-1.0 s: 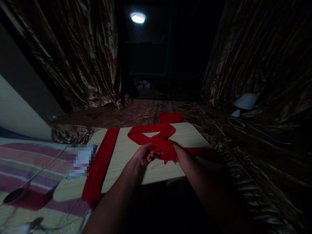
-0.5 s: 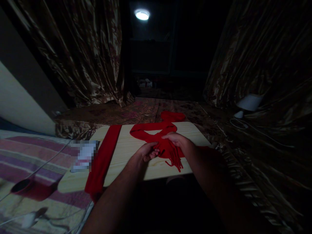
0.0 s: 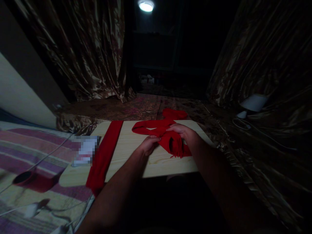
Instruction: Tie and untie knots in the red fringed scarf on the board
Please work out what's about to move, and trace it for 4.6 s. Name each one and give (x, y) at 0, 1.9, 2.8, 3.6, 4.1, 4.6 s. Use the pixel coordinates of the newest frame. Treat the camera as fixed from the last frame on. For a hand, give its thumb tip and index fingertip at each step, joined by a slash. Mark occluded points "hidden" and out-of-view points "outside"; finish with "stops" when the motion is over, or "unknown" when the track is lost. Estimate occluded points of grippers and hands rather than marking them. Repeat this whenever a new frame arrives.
red fringed scarf: (163, 134) (160, 143) (152, 141) (158, 142) (160, 141) (157, 143)
left hand: (162, 140)/(161, 139) (116, 164)/(127, 154) (129, 146)/(137, 143) unknown
right hand: (165, 131)/(163, 130) (165, 144)/(166, 143) (156, 154)/(151, 143) (172, 158)/(168, 144) (179, 152)/(173, 149) (168, 154)/(168, 151)

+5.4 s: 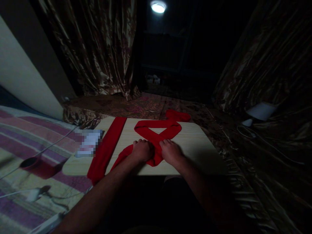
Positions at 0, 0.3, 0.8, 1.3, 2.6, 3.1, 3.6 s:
red fringed scarf: (156, 139) (157, 138) (153, 139) (151, 140) (156, 137) (164, 142) (168, 134)
left hand: (153, 148)/(150, 149) (151, 143)/(147, 144) (141, 146)/(134, 141) (132, 150)/(126, 148) (151, 123)/(157, 119) (165, 123)/(173, 130) (164, 142)/(163, 137)
right hand: (164, 148)/(161, 146) (167, 144)/(162, 141) (157, 147)/(156, 144) (152, 158)/(152, 143) (153, 157)/(150, 146) unknown

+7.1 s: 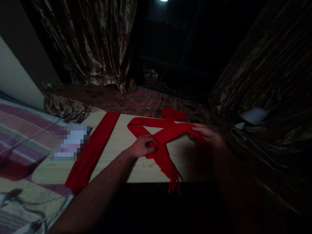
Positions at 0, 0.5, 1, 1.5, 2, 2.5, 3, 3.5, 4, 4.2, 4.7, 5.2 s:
left hand: (156, 149)/(157, 144) (156, 148)/(158, 135) (158, 146)/(157, 136) (157, 146)/(157, 136) (154, 141)/(154, 132) stops
right hand: (191, 130)/(187, 126) (184, 123)/(181, 122) (182, 132)/(186, 130) (189, 136)/(191, 133) (178, 143)/(180, 137) (179, 142)/(180, 136) (182, 145)/(181, 139) (198, 158)/(189, 154) (198, 160)/(194, 161) (193, 163)/(193, 162) (194, 159)/(190, 154) (194, 155)/(193, 156)

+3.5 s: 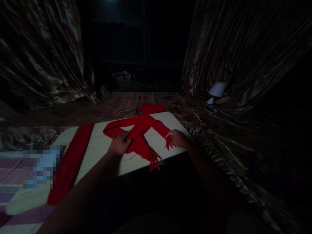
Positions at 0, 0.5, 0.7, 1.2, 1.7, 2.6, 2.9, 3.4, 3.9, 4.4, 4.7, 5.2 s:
red fringed scarf: (138, 131) (138, 131) (138, 131) (138, 130) (139, 130) (138, 130) (138, 130) (139, 129) (138, 130) (138, 130) (139, 130) (141, 123)
left hand: (132, 138)/(130, 131) (132, 138)/(131, 131) (132, 138)/(130, 131) (132, 138)/(131, 131) (132, 138)/(130, 131) (132, 138)/(130, 131) (132, 138)/(130, 131) (132, 138)/(130, 131) (132, 138)/(130, 131) (132, 138)/(130, 131) (131, 138)/(130, 131) (146, 134)/(148, 128)
right hand: (172, 138)/(165, 138) (173, 139)/(170, 142) (169, 143)/(169, 142) (169, 140)/(165, 137) (169, 136)/(169, 138) (169, 137)/(169, 138) (169, 138)/(170, 138) (170, 133)/(169, 133) (174, 138)/(174, 139) (181, 135)/(178, 137) (175, 130)/(171, 131) (174, 133)/(168, 133)

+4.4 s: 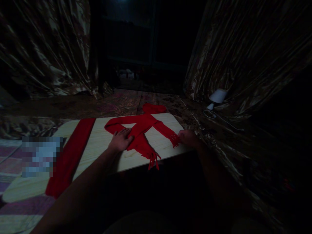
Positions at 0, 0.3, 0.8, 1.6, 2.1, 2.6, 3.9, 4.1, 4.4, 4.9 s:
red fringed scarf: (139, 129) (141, 128) (142, 122) (140, 127) stops
left hand: (133, 135)/(131, 129) (132, 136)/(131, 129) (147, 133)/(150, 128) (165, 134)/(165, 129) stops
right hand: (181, 137)/(178, 139) (176, 132)/(171, 133) (174, 134)/(169, 134) (185, 143)/(184, 145) (179, 141)/(177, 143) (174, 144)/(170, 145) (176, 139)/(171, 138) (176, 141)/(173, 142) (186, 142)/(184, 144) (180, 141)/(176, 142)

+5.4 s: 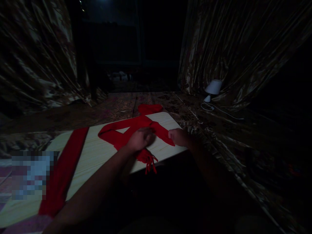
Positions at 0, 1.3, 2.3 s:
red fringed scarf: (133, 129) (125, 136) (127, 136)
left hand: (150, 136)/(152, 131) (108, 145)/(110, 142) (109, 148)/(109, 142)
right hand: (173, 138)/(170, 140) (152, 134)/(153, 132) (147, 155)/(144, 148)

